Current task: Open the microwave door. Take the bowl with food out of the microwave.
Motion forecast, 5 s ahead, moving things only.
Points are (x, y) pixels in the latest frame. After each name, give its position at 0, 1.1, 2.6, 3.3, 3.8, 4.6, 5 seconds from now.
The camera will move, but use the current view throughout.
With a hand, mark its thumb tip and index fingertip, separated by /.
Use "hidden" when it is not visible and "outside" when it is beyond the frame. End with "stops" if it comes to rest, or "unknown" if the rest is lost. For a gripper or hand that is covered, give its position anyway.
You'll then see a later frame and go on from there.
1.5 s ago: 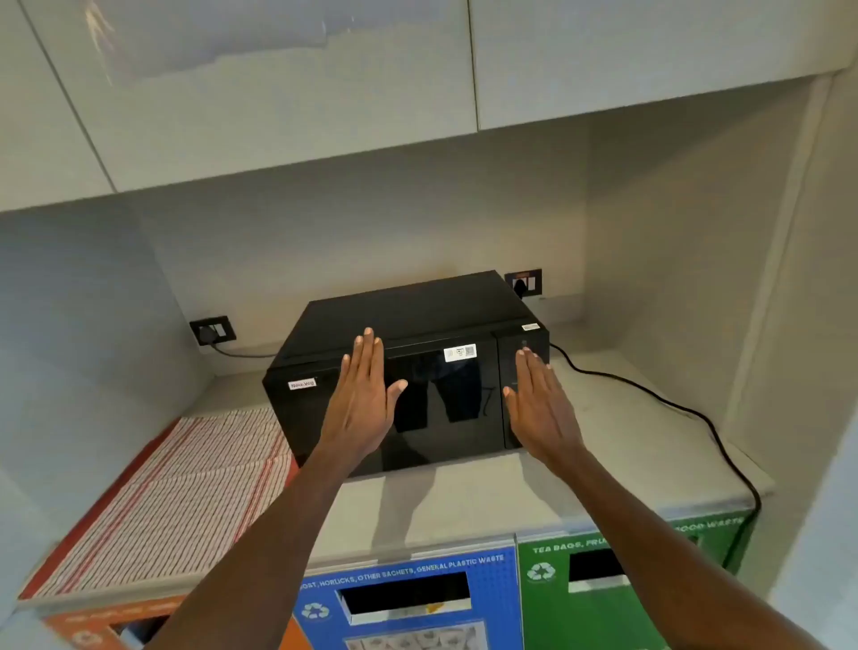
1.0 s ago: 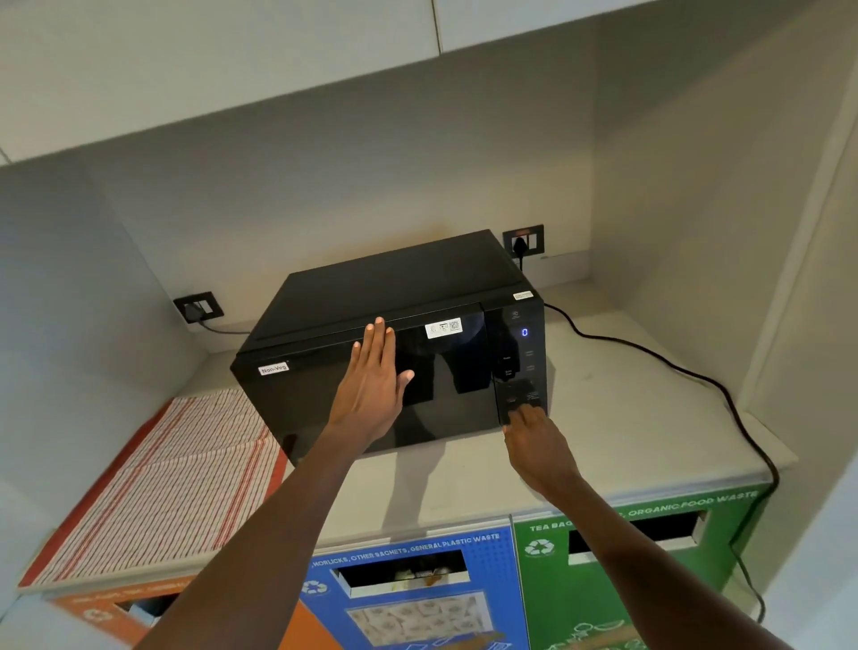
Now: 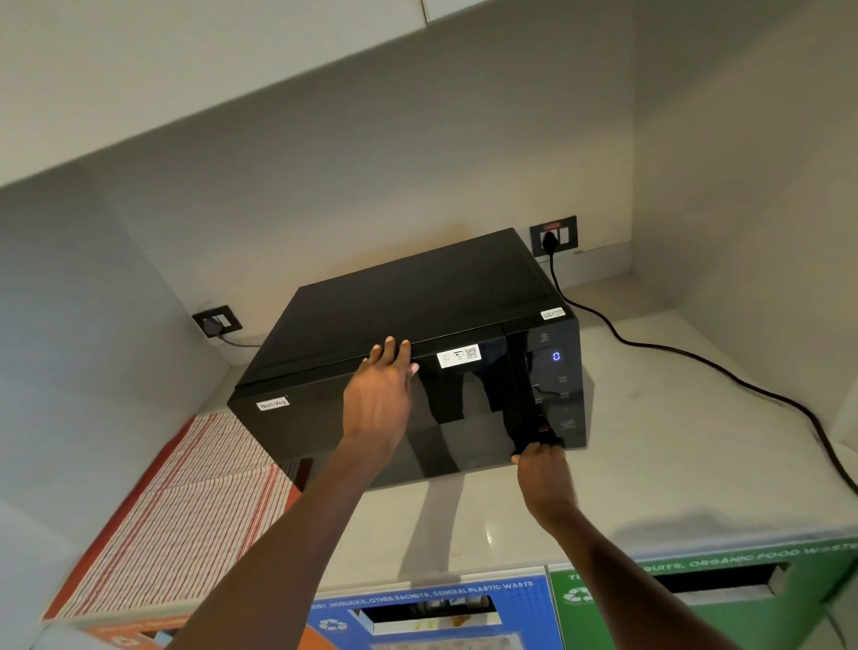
black microwave door: (381, 415) (396, 465) (229, 601) (225, 596) (207, 580) stops
left hand: (410, 369)/(401, 342) (388, 425)/(384, 388) outside/(132, 572) outside/(112, 630) (233, 589)/(241, 575) (337, 445)/(344, 441) (368, 408)/(367, 401)
right hand: (526, 460)/(526, 461) (527, 566)/(518, 535) outside outside (342, 645)/outside (441, 417)/(447, 435) (414, 374)/(427, 391)

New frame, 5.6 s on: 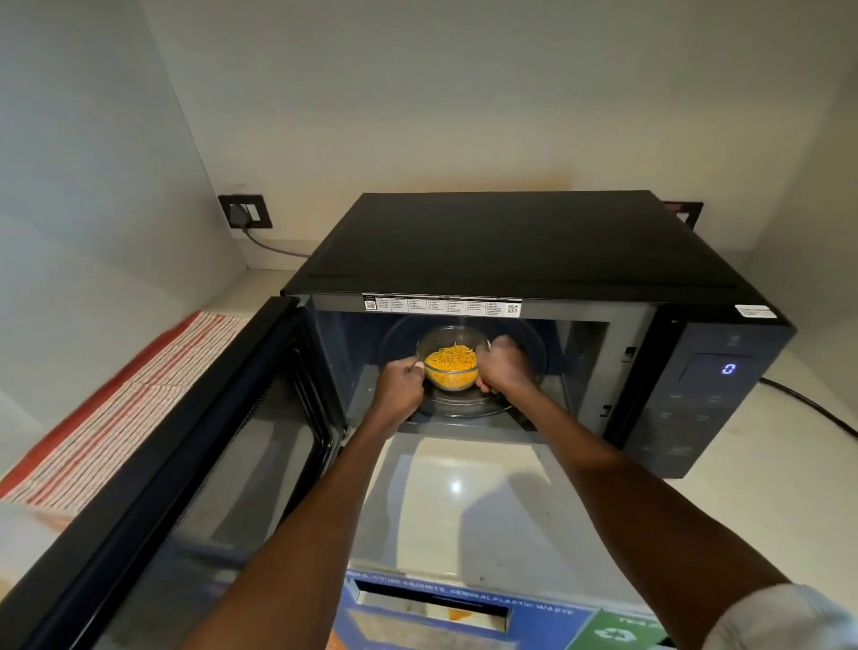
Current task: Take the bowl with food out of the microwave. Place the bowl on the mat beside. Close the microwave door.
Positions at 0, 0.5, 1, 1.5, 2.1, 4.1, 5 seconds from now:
glass bowl of orange food: (452, 360) (453, 414) (434, 500) (344, 510) (69, 369) (189, 406) (195, 413)
left hand: (421, 368)/(438, 375) (410, 413)/(422, 438) (362, 496)/(381, 515) (211, 494)/(209, 534) outside (156, 404)/(138, 412) (100, 338)/(113, 329)
right hand: (481, 346)/(479, 367) (495, 395)/(499, 431) (510, 481)/(513, 533) (458, 448)/(467, 526) (171, 315)/(187, 383) (202, 416)/(216, 414) (196, 294)/(206, 281)

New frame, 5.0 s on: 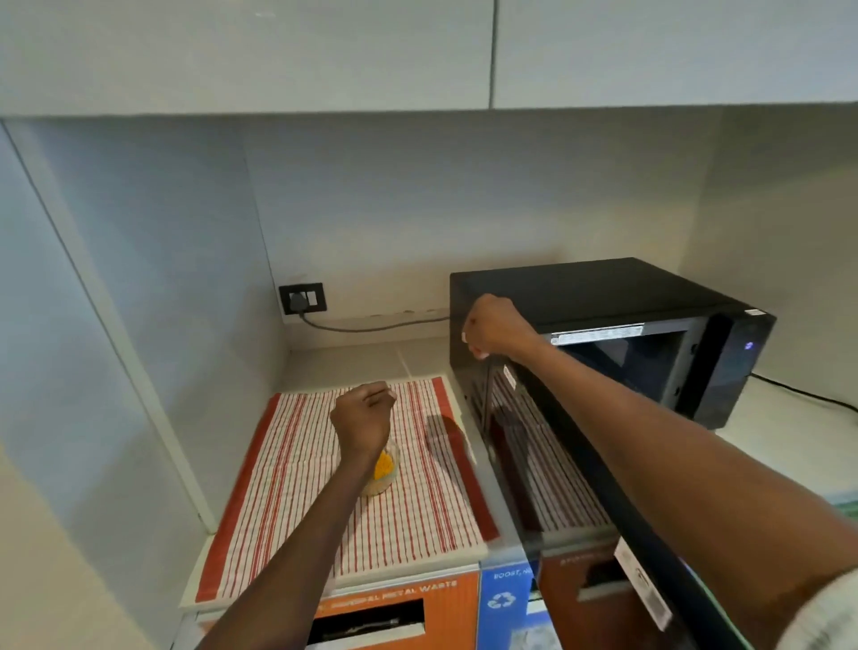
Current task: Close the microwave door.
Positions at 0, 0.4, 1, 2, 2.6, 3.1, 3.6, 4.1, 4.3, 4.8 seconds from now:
black microwave door: (570, 509) (570, 509) (573, 478) (676, 461) (680, 429) (655, 404) (636, 393) stops
left hand: (391, 392)/(389, 386) (512, 402)/(492, 378) (549, 420)/(525, 390) (635, 397)/(614, 369) (620, 393)/(625, 347) (616, 380)/(619, 337) (615, 367)/(609, 328) (609, 361)/(605, 322) (611, 358)/(607, 320) (616, 357)/(608, 319)
right hand: (474, 345)/(471, 337) (524, 337)/(531, 344) (523, 358)/(536, 360) (660, 385)/(646, 386) (769, 383)/(737, 368) (776, 358)/(762, 346) (734, 349)/(726, 320) (724, 347)/(718, 311) (722, 346)/(715, 309) (716, 349)/(709, 311)

